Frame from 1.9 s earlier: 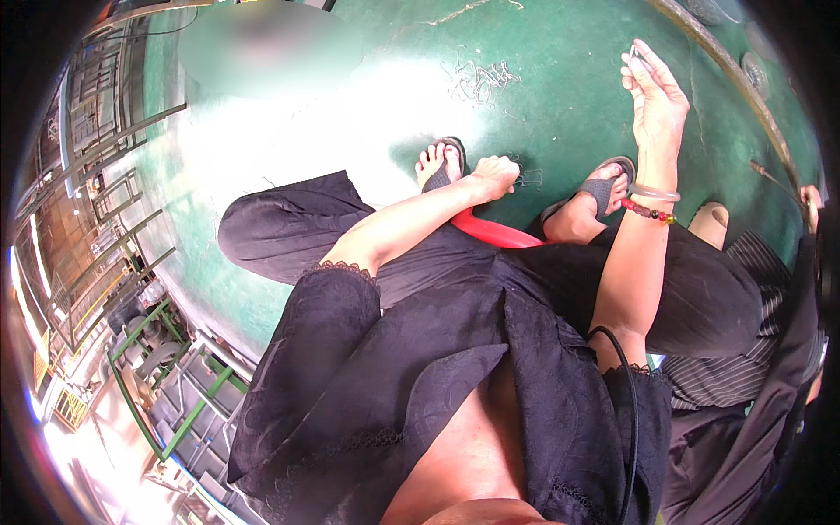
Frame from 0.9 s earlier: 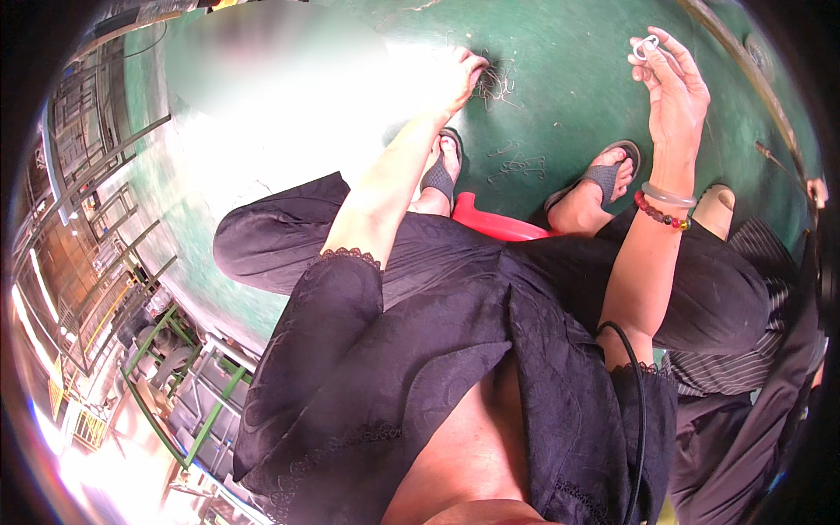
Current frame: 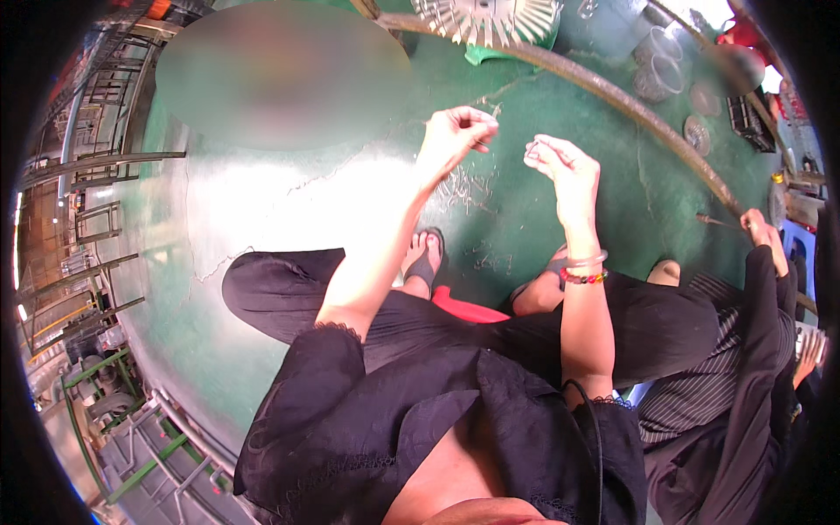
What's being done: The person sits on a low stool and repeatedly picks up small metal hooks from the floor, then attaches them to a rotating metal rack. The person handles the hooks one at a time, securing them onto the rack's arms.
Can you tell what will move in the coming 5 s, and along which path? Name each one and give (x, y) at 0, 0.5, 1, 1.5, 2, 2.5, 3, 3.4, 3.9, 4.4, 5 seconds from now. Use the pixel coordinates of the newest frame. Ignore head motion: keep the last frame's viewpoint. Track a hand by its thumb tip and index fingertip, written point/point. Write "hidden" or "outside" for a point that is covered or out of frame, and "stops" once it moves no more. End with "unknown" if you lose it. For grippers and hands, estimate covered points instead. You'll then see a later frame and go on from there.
silver metal hook: (533, 152) (544, 131) (531, 88) (551, 31) (547, 35) hidden hidden hidden (541, 35) (538, 45) (553, 58)
thin wire hook: (495, 114) (538, 97) (532, 61) hidden hidden hidden hidden hidden hidden hidden hidden
thin wire hook: hidden hidden hidden hidden hidden hidden hidden hidden hidden (510, 80) (543, 62)
left hand: (492, 125)/(493, 125) (535, 116)/(533, 112) (525, 73)/(524, 69) (545, 41)/(538, 32) (540, 50)/(533, 39) (551, 58)/(544, 52) (556, 66)/(555, 57) (443, 151)/(439, 149) (449, 161)/(447, 165) (492, 94)/(497, 89) (536, 70)/(540, 66)
right hand: (543, 148)/(538, 138) (565, 123)/(561, 109) (596, 18)/(567, 5) (566, 21)/(557, 15) (571, 52)/(575, 33) (556, 79)/(563, 59) (566, 59)/(570, 55) (555, 46)/(566, 52) (546, 48)/(550, 53) (537, 56)/(542, 59) (552, 66)/(553, 65)

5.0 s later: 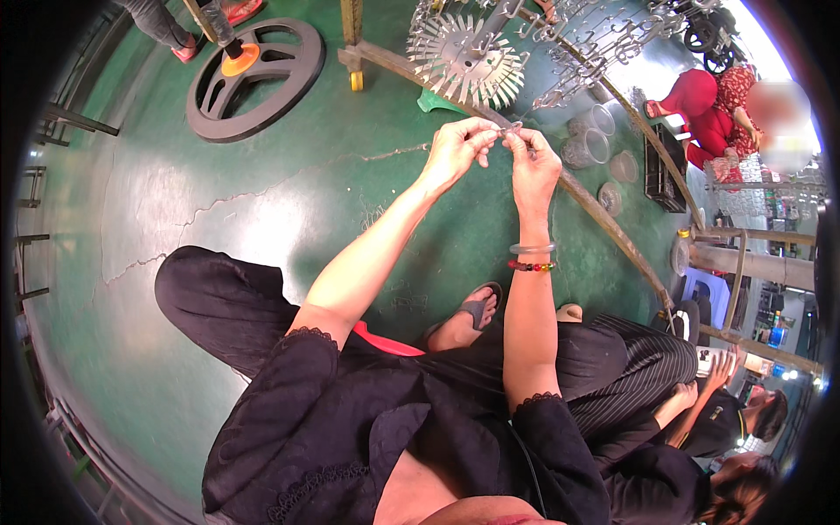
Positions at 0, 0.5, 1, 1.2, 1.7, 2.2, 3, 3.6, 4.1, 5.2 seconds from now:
silver metal hook: (513, 129) (511, 130) (497, 106) (498, 89) (498, 90) (492, 93) (495, 94) (517, 154) (545, 118) (512, 111)
thin wire hook: (503, 130) (500, 132) (473, 105) (479, 97) (480, 90) (479, 96) (480, 100) hidden hidden hidden
left hand: (495, 135)/(498, 132) (492, 139)/(495, 139) (464, 110)/(466, 104) (464, 94)/(470, 91) (466, 88)/(472, 91) (465, 93)/(471, 95) (467, 101)/(472, 99) (447, 149)/(449, 139) (409, 194)/(414, 183) (507, 117)/(501, 107)
right hand: (511, 135)/(511, 134) (514, 133)/(513, 129) (496, 107)/(500, 106) (495, 91)/(499, 90) (494, 90)/(499, 88) (490, 90)/(494, 87) (493, 90)/(497, 91) (517, 157)/(515, 146) (530, 129)/(536, 115) (504, 123)/(500, 112)

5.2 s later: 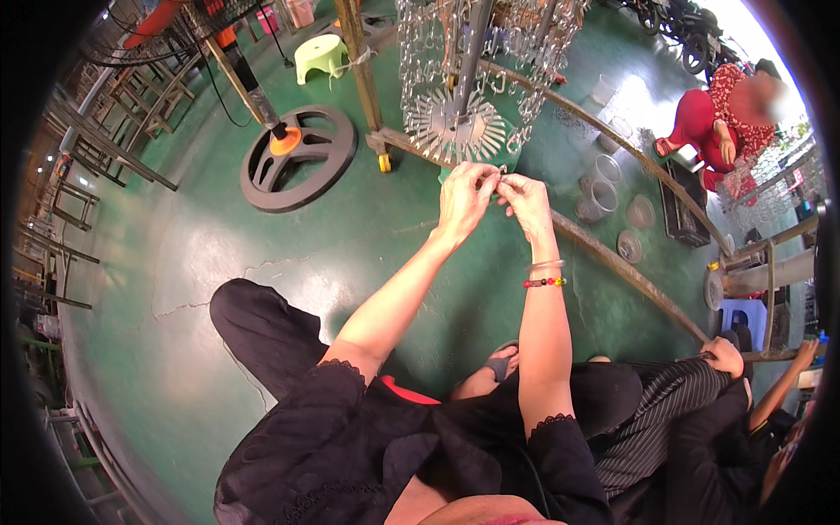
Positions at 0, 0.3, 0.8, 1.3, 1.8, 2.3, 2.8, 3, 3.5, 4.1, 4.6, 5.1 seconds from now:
silver metal hook: (503, 172) (511, 175) (532, 188) (528, 186) (518, 153) hidden hidden hidden hidden hidden (537, 260) (508, 244)
left hand: (497, 178)/(493, 170) (505, 179)/(500, 173) (524, 192)/(523, 187) (517, 192)/(516, 182) (512, 166)/(509, 158) (511, 172)/(508, 170) (534, 214)/(530, 212) (540, 221)/(539, 220) (496, 260)/(493, 261) (413, 355)/(414, 348) (400, 321)/(399, 311) (503, 238)/(503, 233)
right hand: (498, 184)/(495, 176) (527, 160)/(533, 150) (545, 168)/(548, 165) (542, 165)/(546, 165) (526, 155)/(529, 152) (537, 169)/(547, 160) (542, 230)/(553, 212) (538, 239)/(550, 222) (518, 257)/(523, 241) (539, 245)/(541, 237) (547, 255)/(549, 243) (514, 244)/(515, 236)

